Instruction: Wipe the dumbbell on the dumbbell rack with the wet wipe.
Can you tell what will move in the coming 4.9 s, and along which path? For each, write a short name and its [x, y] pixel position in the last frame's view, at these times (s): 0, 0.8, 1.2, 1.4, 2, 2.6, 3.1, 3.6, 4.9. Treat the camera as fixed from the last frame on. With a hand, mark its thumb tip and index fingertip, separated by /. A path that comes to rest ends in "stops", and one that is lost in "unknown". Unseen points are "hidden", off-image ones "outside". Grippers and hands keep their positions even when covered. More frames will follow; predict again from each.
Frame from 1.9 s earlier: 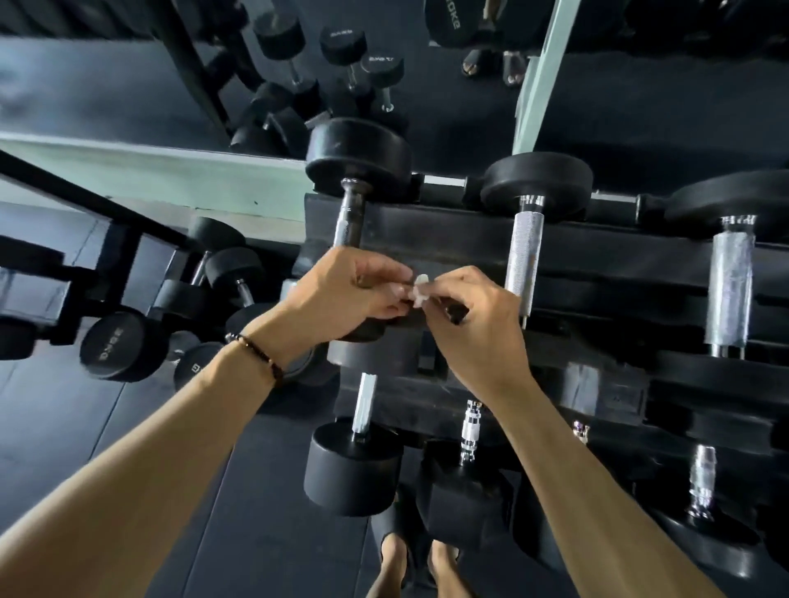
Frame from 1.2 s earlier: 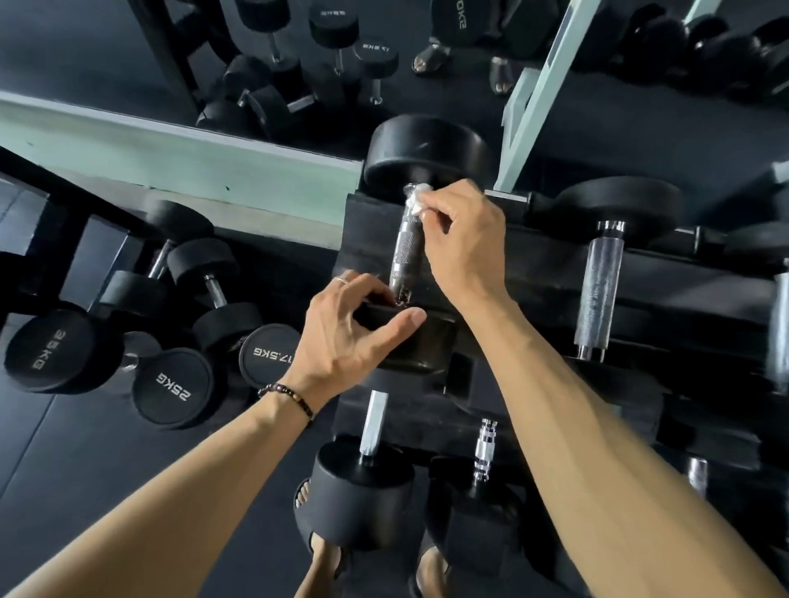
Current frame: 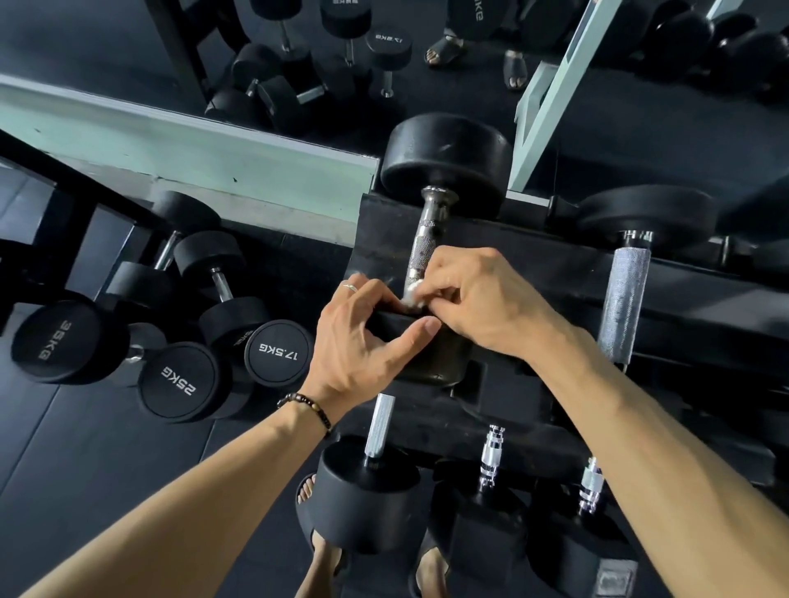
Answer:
small crumpled white wet wipe: [413, 296] [439, 268] [432, 278] [439, 274] [441, 212] [425, 280] [431, 207] [433, 248] [428, 272]
left hand: [432, 314]/[399, 315] [433, 316]/[394, 320] [432, 313]/[394, 319] [430, 313]/[393, 319] [421, 312]/[389, 320] [395, 302]/[373, 321] [395, 301]/[373, 321] [395, 301]/[376, 321] [429, 276]/[443, 257]
right hand: [428, 301]/[407, 305] [445, 259]/[435, 268] [442, 279]/[433, 284] [438, 277]/[429, 280] [457, 215]/[442, 217] [428, 299]/[421, 293] [446, 208]/[431, 203] [432, 264]/[428, 253] [446, 285]/[430, 268]

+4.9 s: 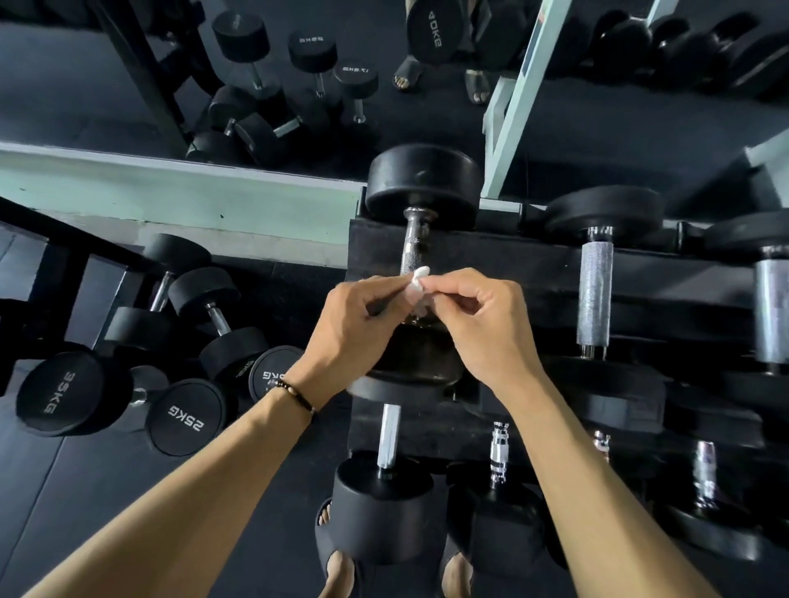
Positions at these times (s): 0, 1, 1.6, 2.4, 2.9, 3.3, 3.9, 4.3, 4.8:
small crumpled white wet wipe: [418, 284] [422, 221] [413, 259] [406, 299] [424, 245] [420, 275] [400, 265] [406, 257] [401, 264]
left hand: [419, 287]/[429, 269] [417, 215]/[420, 215] [411, 262]/[414, 246] [411, 291]/[407, 289] [426, 237]/[426, 242] [427, 271]/[421, 271] [408, 263]/[400, 263] [411, 254]/[404, 251] [408, 273]/[402, 264]
right hand: [435, 294]/[419, 280] [457, 319]/[446, 301] [458, 320]/[444, 301] [441, 332]/[447, 304] [438, 331]/[452, 306] [426, 339]/[459, 305] [397, 340]/[463, 310] [400, 340]/[463, 309] [370, 336]/[466, 307]

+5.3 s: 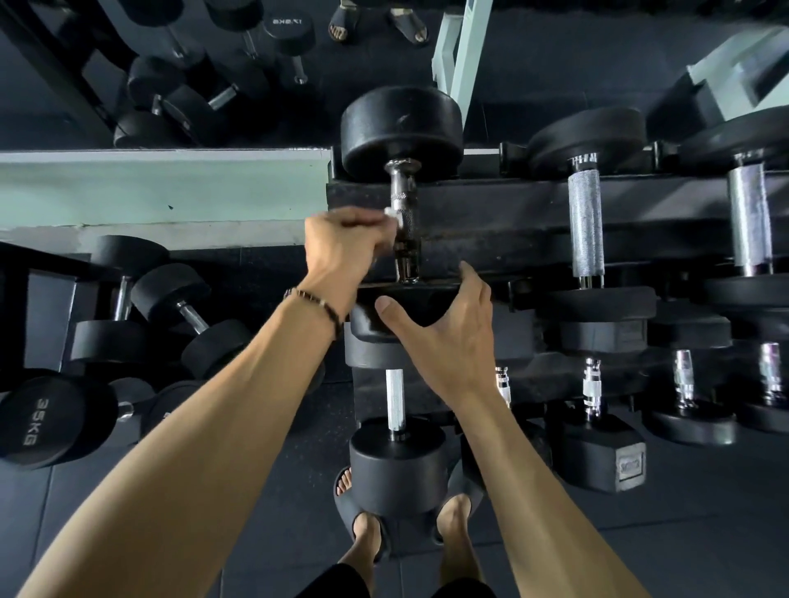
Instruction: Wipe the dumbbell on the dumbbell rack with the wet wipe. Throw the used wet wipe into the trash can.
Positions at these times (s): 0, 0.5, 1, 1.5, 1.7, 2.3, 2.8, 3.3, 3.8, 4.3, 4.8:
small crumpled white wet wipe: [392, 217] [390, 175] [392, 258] [387, 178] [387, 180] [388, 184] [421, 265] [425, 232] [417, 256] [404, 292] outside
left hand: [401, 227]/[392, 220] [396, 176]/[389, 172] [383, 269]/[392, 256] [381, 191]/[383, 177] [382, 265]/[405, 252] [386, 202]/[385, 187] [379, 273]/[412, 261] [391, 252]/[422, 235] [367, 282]/[401, 267] [400, 292]/[405, 278] [738, 550]/[713, 516]
right hand: [378, 299]/[462, 256] [381, 300]/[462, 253] [380, 303]/[458, 256] [380, 304]/[458, 255] [378, 304]/[455, 258] [378, 305]/[454, 257] [379, 305]/[452, 256] [378, 304]/[453, 257] [378, 304]/[453, 258] [410, 290]/[401, 285] outside

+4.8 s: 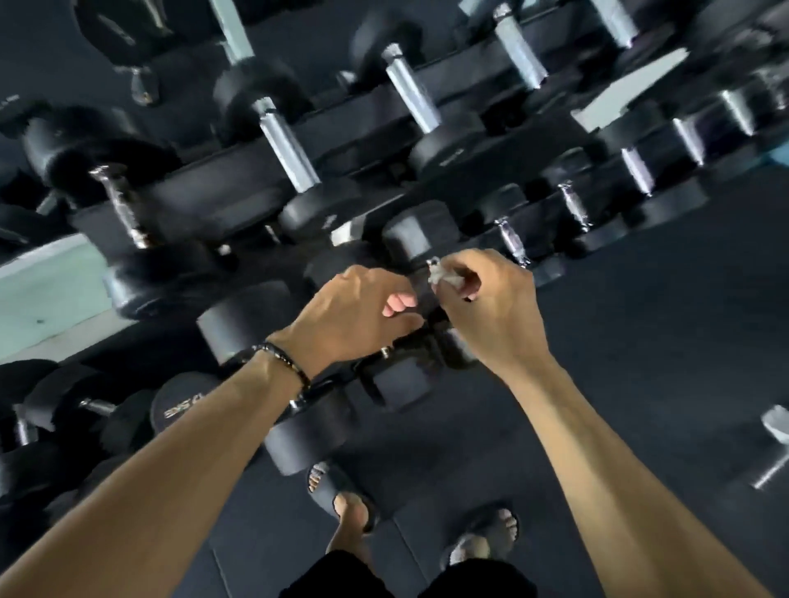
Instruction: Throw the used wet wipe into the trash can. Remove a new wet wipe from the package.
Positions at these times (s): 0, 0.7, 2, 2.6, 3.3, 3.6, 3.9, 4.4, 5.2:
small crumpled white wet wipe: [443, 275] outside outside hidden hidden hidden hidden hidden hidden
left hand: [418, 317]/[410, 307] outside outside outside outside outside outside outside outside
right hand: [442, 280]/[439, 272] outside outside outside outside outside outside outside outside

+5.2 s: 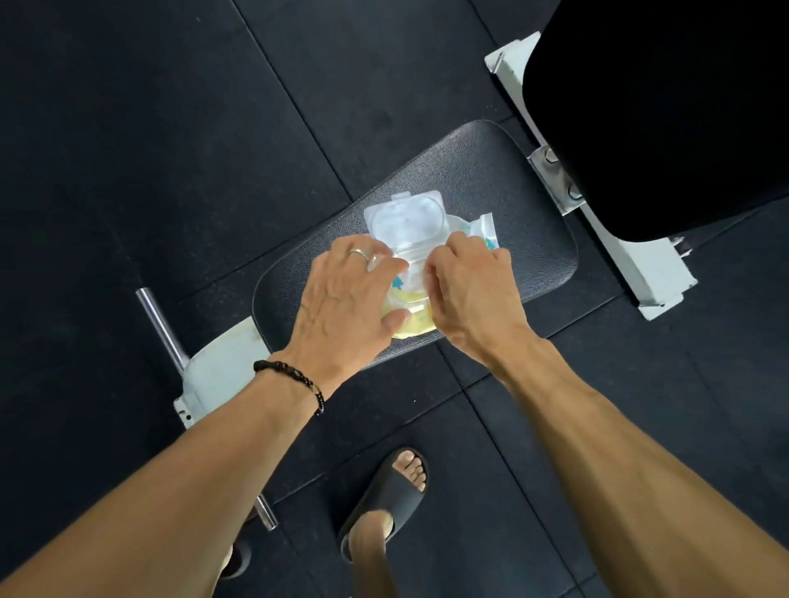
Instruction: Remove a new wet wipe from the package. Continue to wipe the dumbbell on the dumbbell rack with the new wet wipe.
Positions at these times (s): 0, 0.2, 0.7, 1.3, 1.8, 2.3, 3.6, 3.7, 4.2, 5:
white wet wipe sheet: hidden hidden [428, 273] [464, 268] [453, 230] [191, 287] outside outside outside outside
left hand: [397, 322]/[394, 272] [400, 318]/[396, 273] [405, 307]/[403, 261] [405, 306]/[402, 271] [450, 239]/[442, 249] [176, 288]/[198, 296] outside outside outside outside
right hand: [432, 268]/[435, 272] [439, 263]/[439, 273] [436, 273]/[426, 267] [491, 228]/[474, 233] [461, 152]/[436, 197] [193, 291]/[219, 278] outside outside outside outside

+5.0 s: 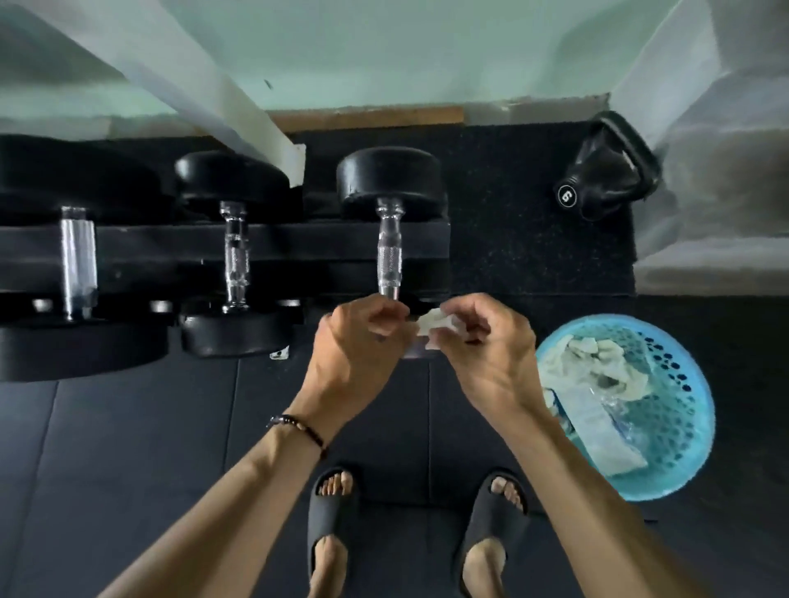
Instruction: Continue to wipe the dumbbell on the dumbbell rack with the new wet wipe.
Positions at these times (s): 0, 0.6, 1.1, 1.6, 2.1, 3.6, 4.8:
white wet wipe sheet: [438, 325] [399, 232] [391, 277] [393, 264] [408, 228] [402, 257] [410, 233]
left hand: [412, 324]/[413, 313] [401, 312]/[383, 309] stops
right hand: [435, 330]/[437, 313] [395, 231]/[400, 238] [400, 278]/[383, 274] [401, 251]/[392, 253] [413, 230]/[405, 226] [398, 255]/[401, 257] [409, 245]/[408, 231]

